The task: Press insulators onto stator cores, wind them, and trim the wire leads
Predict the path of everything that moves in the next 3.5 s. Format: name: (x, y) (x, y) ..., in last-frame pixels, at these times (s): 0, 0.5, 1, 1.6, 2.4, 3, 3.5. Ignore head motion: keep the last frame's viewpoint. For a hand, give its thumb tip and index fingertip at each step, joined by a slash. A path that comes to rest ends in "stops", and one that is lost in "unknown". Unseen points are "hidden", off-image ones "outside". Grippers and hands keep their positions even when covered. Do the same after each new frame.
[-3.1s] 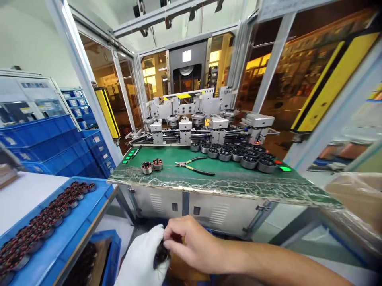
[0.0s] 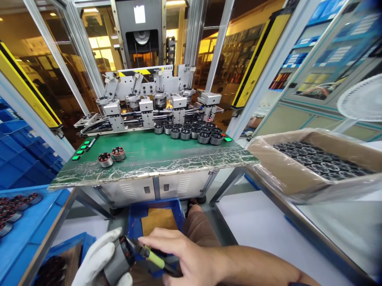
green-handled wire cutters: (153, 257) (159, 206) (154, 149) (155, 147) (162, 148) stops
copper-wound stator: (80, 244) (58, 239) (27, 214) hidden hidden hidden hidden
copper-wound stator: (106, 160) (106, 160) (106, 160) (106, 160) (120, 212) (152, 266) (123, 232)
right hand: outside/(137, 243) (169, 208)/(146, 191) (158, 154)/(156, 146) (157, 151)/(155, 145) (140, 215)/(146, 194) (172, 238)/(173, 245) (152, 227)/(157, 233)

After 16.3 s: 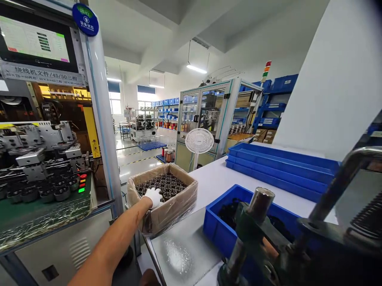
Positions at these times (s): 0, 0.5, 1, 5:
bare steel stator core: hidden hidden (152, 233) (166, 275)

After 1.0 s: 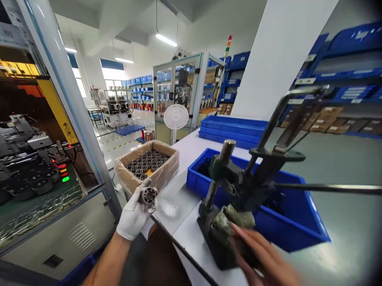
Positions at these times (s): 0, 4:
bare steel stator core: (149, 196) (165, 221)
left hand: (137, 186)/(151, 182) (173, 235)/(165, 207)
right hand: (234, 245)/(229, 222) (218, 244)/(211, 230)

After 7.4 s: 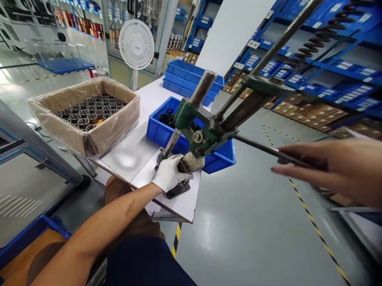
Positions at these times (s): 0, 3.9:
bare steel stator core: (184, 166) (96, 200)
left hand: (194, 176)/(188, 161) (89, 213)/(98, 174)
right hand: (264, 163)/(281, 160) (144, 214)/(142, 198)

